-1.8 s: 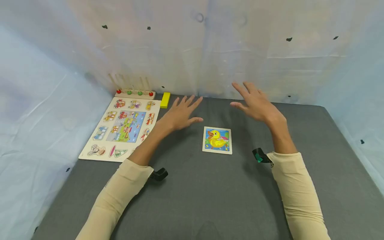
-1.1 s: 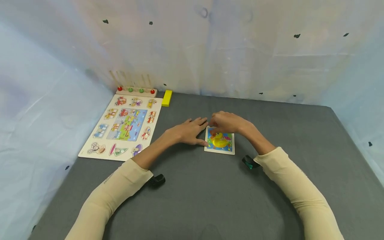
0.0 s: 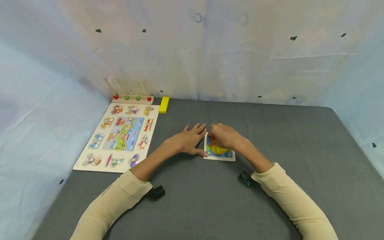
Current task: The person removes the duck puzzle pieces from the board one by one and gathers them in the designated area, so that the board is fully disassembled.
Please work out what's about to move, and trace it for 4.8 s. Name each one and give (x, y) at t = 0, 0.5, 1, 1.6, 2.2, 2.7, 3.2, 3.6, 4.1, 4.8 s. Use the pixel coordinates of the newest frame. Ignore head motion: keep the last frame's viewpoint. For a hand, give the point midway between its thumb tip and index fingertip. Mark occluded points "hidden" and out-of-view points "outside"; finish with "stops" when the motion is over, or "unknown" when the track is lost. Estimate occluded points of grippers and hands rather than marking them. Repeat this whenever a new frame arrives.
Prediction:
blue jigsaw corner piece with orange beak: (211, 139) (211, 139) (212, 137) (211, 134) (234, 118) (239, 124) (243, 128) (244, 128) (244, 128) hidden
right hand: (207, 145) (206, 142) (207, 139) (206, 136) (230, 119) (236, 122) (241, 127) (242, 129) (241, 130) (230, 128)

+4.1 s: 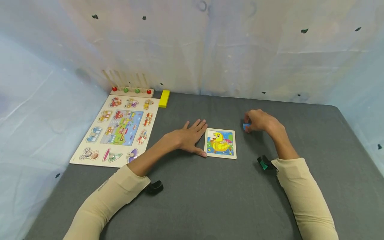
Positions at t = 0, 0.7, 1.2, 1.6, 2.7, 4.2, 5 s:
jigsaw piece with yellow duck head: (220, 136) (220, 136) (220, 136) (220, 136) (220, 134) (254, 120) (258, 127)
right hand: (244, 128) (232, 126) (218, 135) (216, 138) (218, 137) (251, 117) (254, 125)

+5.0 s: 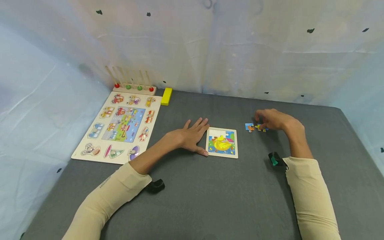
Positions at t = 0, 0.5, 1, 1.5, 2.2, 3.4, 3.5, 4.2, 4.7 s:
blue-green jigsaw corner piece with pink tab: (230, 135) (230, 135) (230, 135) (230, 135) (231, 135) (259, 117) (266, 118) (276, 128) (275, 129)
right hand: (257, 125) (256, 124) (239, 128) (227, 138) (229, 136) (256, 114) (262, 115) (273, 125) (271, 123)

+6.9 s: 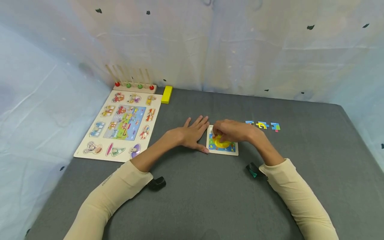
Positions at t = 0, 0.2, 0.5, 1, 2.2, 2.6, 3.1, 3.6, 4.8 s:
blue and yellow jigsaw edge piece: (214, 139) (214, 138) (214, 137) (214, 136) (251, 137) stops
yellow jigsaw piece with duck body: (223, 141) (223, 141) (223, 141) (223, 141) (223, 141) (223, 141) (223, 141) (222, 138) (264, 135)
right hand: (215, 140) (216, 140) (215, 139) (215, 136) (253, 131) (236, 125) (221, 138) (220, 141) (262, 132)

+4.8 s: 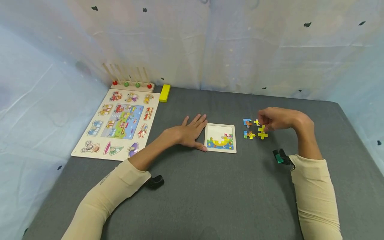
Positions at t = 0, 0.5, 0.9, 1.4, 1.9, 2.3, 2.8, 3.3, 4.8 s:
pink and yellow jigsaw edge piece: (228, 138) (228, 138) (228, 138) (228, 138) (228, 138) (228, 138) (227, 137) (227, 136) (274, 134)
right hand: (260, 130) (260, 132) (260, 130) (253, 129) (234, 133) (228, 140) (228, 138) (227, 137) (273, 131)

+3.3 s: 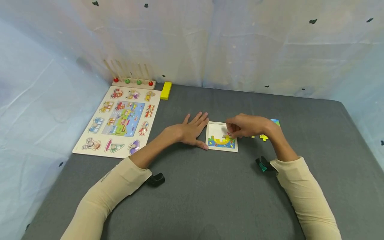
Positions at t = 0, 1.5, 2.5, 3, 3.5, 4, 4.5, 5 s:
pink and yellow jigsaw edge piece: (229, 135) (277, 134) stops
blue jigsaw corner piece with green lily pad: (212, 142) (212, 142) (212, 142) (212, 142) (212, 142) (212, 142) (214, 140) (248, 138)
right hand: (229, 136) (276, 130) (264, 126) (219, 137) (213, 141) (214, 141) (214, 138) (247, 134)

